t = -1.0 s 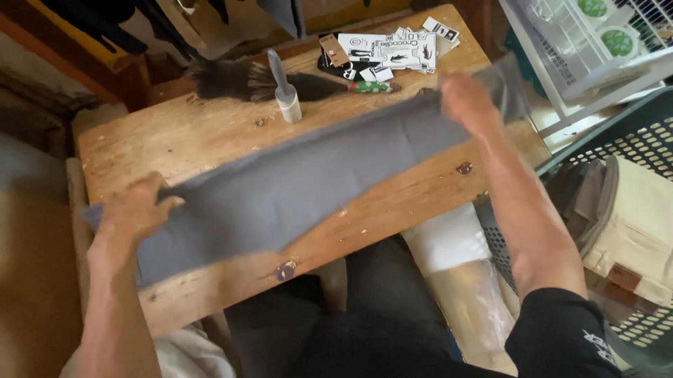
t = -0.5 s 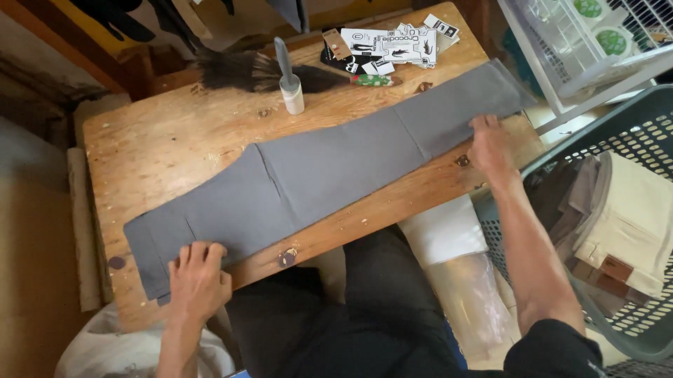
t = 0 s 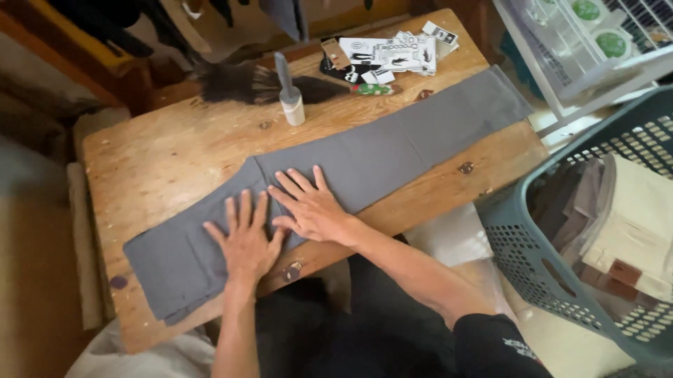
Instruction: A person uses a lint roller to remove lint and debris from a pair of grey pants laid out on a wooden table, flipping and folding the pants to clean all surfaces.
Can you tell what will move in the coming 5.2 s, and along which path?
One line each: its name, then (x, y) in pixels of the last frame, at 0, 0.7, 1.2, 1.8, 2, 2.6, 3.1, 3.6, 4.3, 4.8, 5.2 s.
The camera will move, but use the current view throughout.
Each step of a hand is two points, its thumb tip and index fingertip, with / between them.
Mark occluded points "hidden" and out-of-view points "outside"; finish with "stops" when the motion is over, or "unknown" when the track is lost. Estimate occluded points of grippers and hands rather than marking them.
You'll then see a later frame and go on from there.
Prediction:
grey pants: (326, 173) (326, 173) (318, 183) (281, 200) (284, 198) (337, 191) (317, 193) (305, 198) (319, 185) (311, 185) (308, 187)
left hand: (282, 230)/(265, 196) (280, 222)/(245, 195) (281, 221)/(248, 191) (274, 226)/(242, 196) (274, 227)/(244, 198) (313, 219)/(291, 187) (346, 189)/(323, 180) (250, 212)/(223, 196) (257, 212)/(236, 199) (228, 222)/(208, 212) (221, 226)/(199, 215)
right hand: (274, 224)/(269, 189) (472, 94)/(485, 77) (518, 103)/(560, 92) (392, 155)/(433, 129) (399, 149)/(444, 130) (559, 80)/(610, 71) (339, 226)/(331, 210) (381, 213)/(404, 215) (387, 209)/(410, 201) (384, 214)/(391, 195) (383, 212)/(389, 197)

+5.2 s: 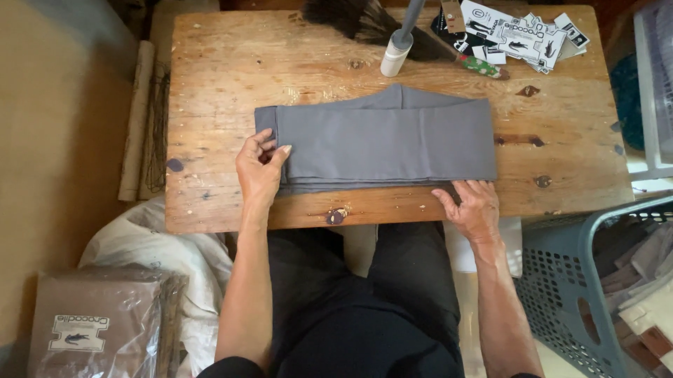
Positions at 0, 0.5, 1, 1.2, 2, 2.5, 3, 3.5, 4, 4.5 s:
grey pants: (376, 142) (376, 143) (375, 144) (375, 143) (359, 142) stops
left hand: (287, 148)/(269, 130) (273, 180)/(256, 169) (270, 189)/(265, 184) (269, 191)/(264, 187) (301, 156)/(295, 138) (338, 156)/(316, 118) (345, 161)/(321, 120) (355, 153)/(324, 117) (375, 158)/(355, 117) (375, 156)/(352, 114)
right hand: (439, 193)/(451, 180) (453, 183)/(461, 187) (454, 181)/(461, 187) (454, 181)/(461, 186) (454, 157)/(461, 143) (393, 130)/(406, 100) (392, 136)/(415, 101) (442, 142)/(458, 123) (460, 98)/(465, 97) (445, 100)/(458, 114)

